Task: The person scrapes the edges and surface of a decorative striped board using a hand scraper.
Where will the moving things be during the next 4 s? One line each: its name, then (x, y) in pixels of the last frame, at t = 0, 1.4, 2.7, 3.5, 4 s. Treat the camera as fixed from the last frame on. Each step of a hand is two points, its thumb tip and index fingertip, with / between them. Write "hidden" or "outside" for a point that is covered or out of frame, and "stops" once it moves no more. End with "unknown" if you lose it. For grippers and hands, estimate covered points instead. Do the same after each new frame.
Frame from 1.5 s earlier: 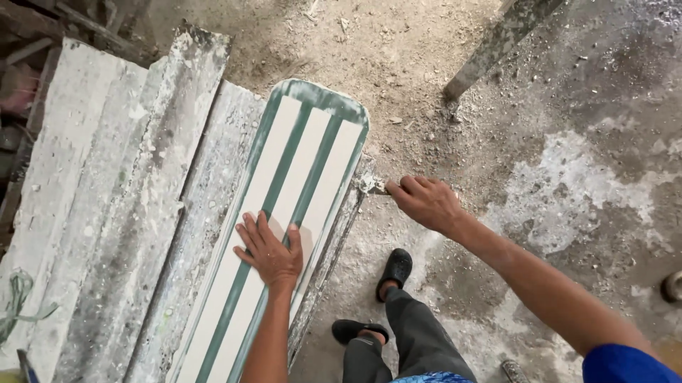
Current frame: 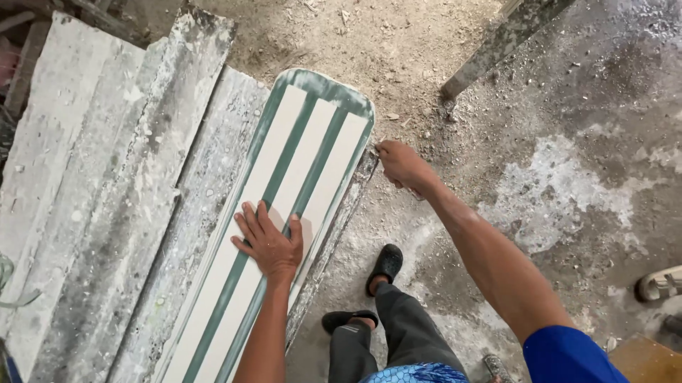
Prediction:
metal hand scraper with orange handle: (388, 157) (401, 159) (384, 161) (391, 184) (388, 156)
right hand: (380, 151)/(378, 162) (402, 165)/(400, 156) (393, 165)/(383, 157) (383, 188)/(395, 164) (383, 137)/(382, 123)

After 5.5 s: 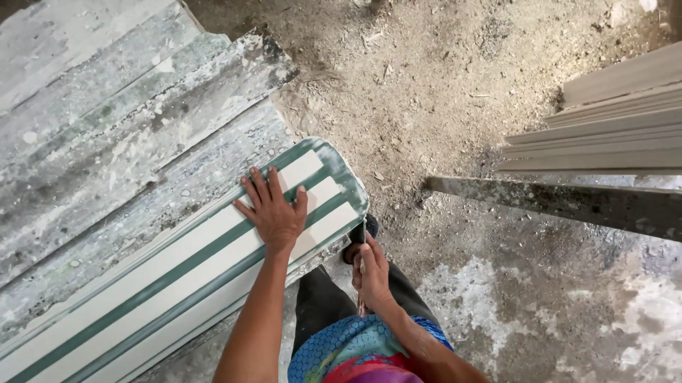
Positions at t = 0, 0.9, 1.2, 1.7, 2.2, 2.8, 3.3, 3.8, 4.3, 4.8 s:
metal hand scraper with orange handle: (360, 259) (354, 154) (328, 139) (345, 139) (370, 164) (388, 202) (391, 239) (375, 221) (373, 227) (371, 217)
left hand: (300, 189)/(270, 169) (303, 187)/(273, 168) (303, 188)/(272, 169) (301, 187)/(266, 170) (298, 188)/(266, 171) (299, 187)/(266, 170) (301, 190)/(269, 173) (290, 205)/(255, 187) (289, 208)/(258, 188) (294, 208)/(261, 186)
right hand: (365, 247)/(364, 233) (348, 151)/(342, 147) (323, 138)/(319, 131) (343, 141)/(345, 140) (367, 165)/(369, 157) (374, 183)/(378, 191) (375, 208)/(367, 205) (373, 233)/(373, 211) (368, 235)/(366, 214) (364, 222)/(363, 205)

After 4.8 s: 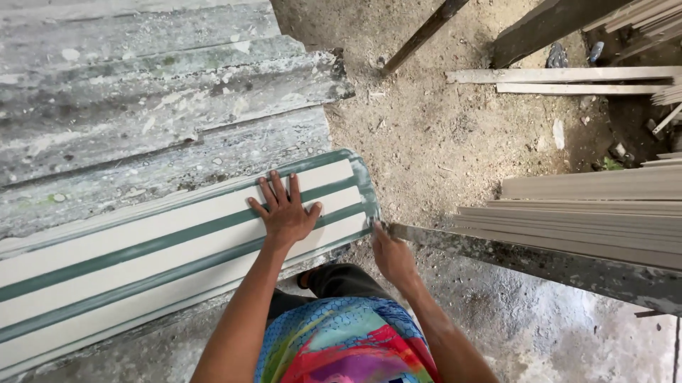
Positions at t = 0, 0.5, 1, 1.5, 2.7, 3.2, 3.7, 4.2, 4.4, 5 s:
metal hand scraper with orange handle: (380, 228) (368, 200) (360, 171) (362, 178) (369, 170) (381, 224) (384, 213) (380, 239) (384, 249) (397, 219)
left hand: (318, 201)/(291, 173) (321, 210)/(290, 173) (322, 214)/(290, 174) (322, 215)/(289, 173) (322, 215)/(288, 172) stops
right hand: (374, 230)/(374, 216) (363, 213)/(364, 196) (359, 182)/(357, 172) (360, 180)/(359, 169) (367, 176)/(366, 170) (376, 230)/(379, 216) (378, 224)/(381, 211) (376, 244)/(379, 230) (381, 249)/(385, 237) (397, 216)/(388, 206)

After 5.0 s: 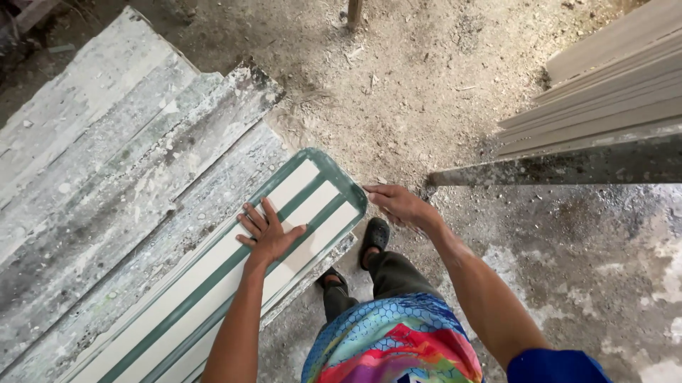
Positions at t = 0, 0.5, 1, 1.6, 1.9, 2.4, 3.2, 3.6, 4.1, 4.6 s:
metal hand scraper with orange handle: (375, 197) (372, 194) (308, 156) (283, 165) (304, 127) (258, 191) (211, 237) (253, 182) (227, 216) (188, 255)
left hand: (306, 227)/(260, 199) (305, 226)/(260, 201) (304, 222)/(261, 199) (292, 223)/(249, 209) (255, 246)/(223, 272) (260, 247)/(228, 292) (259, 252)/(227, 291) stops
right hand: (371, 195)/(364, 186) (372, 199)/(369, 191) (315, 167)/(309, 154) (282, 168)/(279, 165) (310, 134)/(300, 133) (264, 195)/(257, 192) (216, 234)/(210, 231) (249, 190)/(249, 189) (230, 221)/(220, 217) (190, 256)/(188, 251)

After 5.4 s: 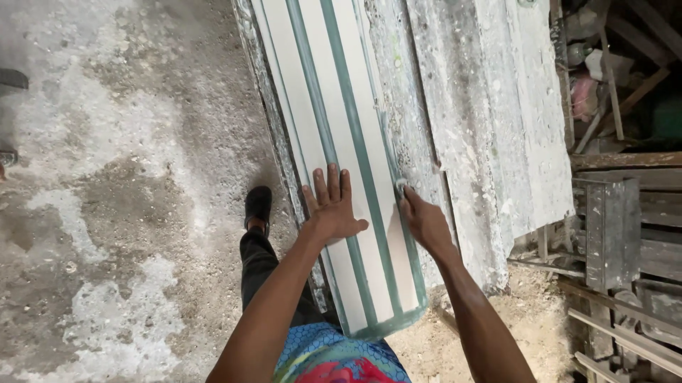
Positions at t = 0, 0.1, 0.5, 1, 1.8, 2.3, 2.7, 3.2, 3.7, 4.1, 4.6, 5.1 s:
metal hand scraper with orange handle: (403, 193) (404, 201) (388, 121) (394, 128) (382, 91) (374, 91) (386, 137) (384, 129) (379, 108) (374, 82) (373, 88) (374, 95)
right hand: (402, 196)/(403, 181) (402, 203)/(404, 189) (391, 128)/(391, 121) (397, 135)/(397, 127) (383, 92)/(383, 88) (375, 94)/(376, 90) (384, 139)/(386, 127) (382, 130)/(383, 122) (379, 108)/(379, 99) (376, 87)/(376, 87) (372, 91)/(374, 83) (374, 93)/(375, 84)

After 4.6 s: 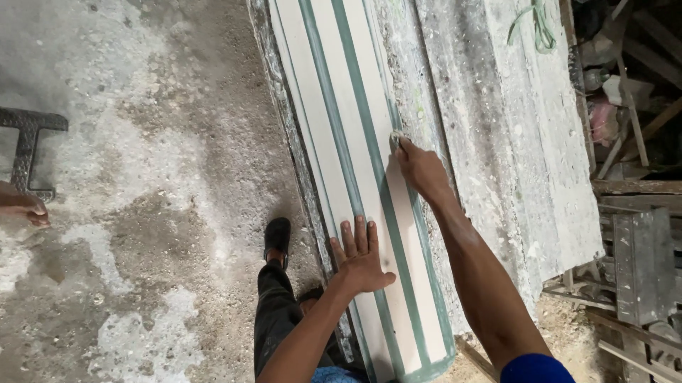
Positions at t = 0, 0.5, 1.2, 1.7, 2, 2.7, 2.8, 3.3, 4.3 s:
metal hand scraper with orange handle: (399, 143) (399, 148) (441, 293) (472, 365) (460, 335) (485, 345) (481, 349) (457, 362) (461, 357)
right hand: (398, 146)/(399, 137) (400, 147)/(400, 137) (441, 303)/(442, 288) (481, 347)/(468, 358) (461, 334)/(450, 347) (472, 349)/(477, 343) (475, 350)/(481, 345) (466, 346)/(458, 346) (456, 368)/(465, 350)

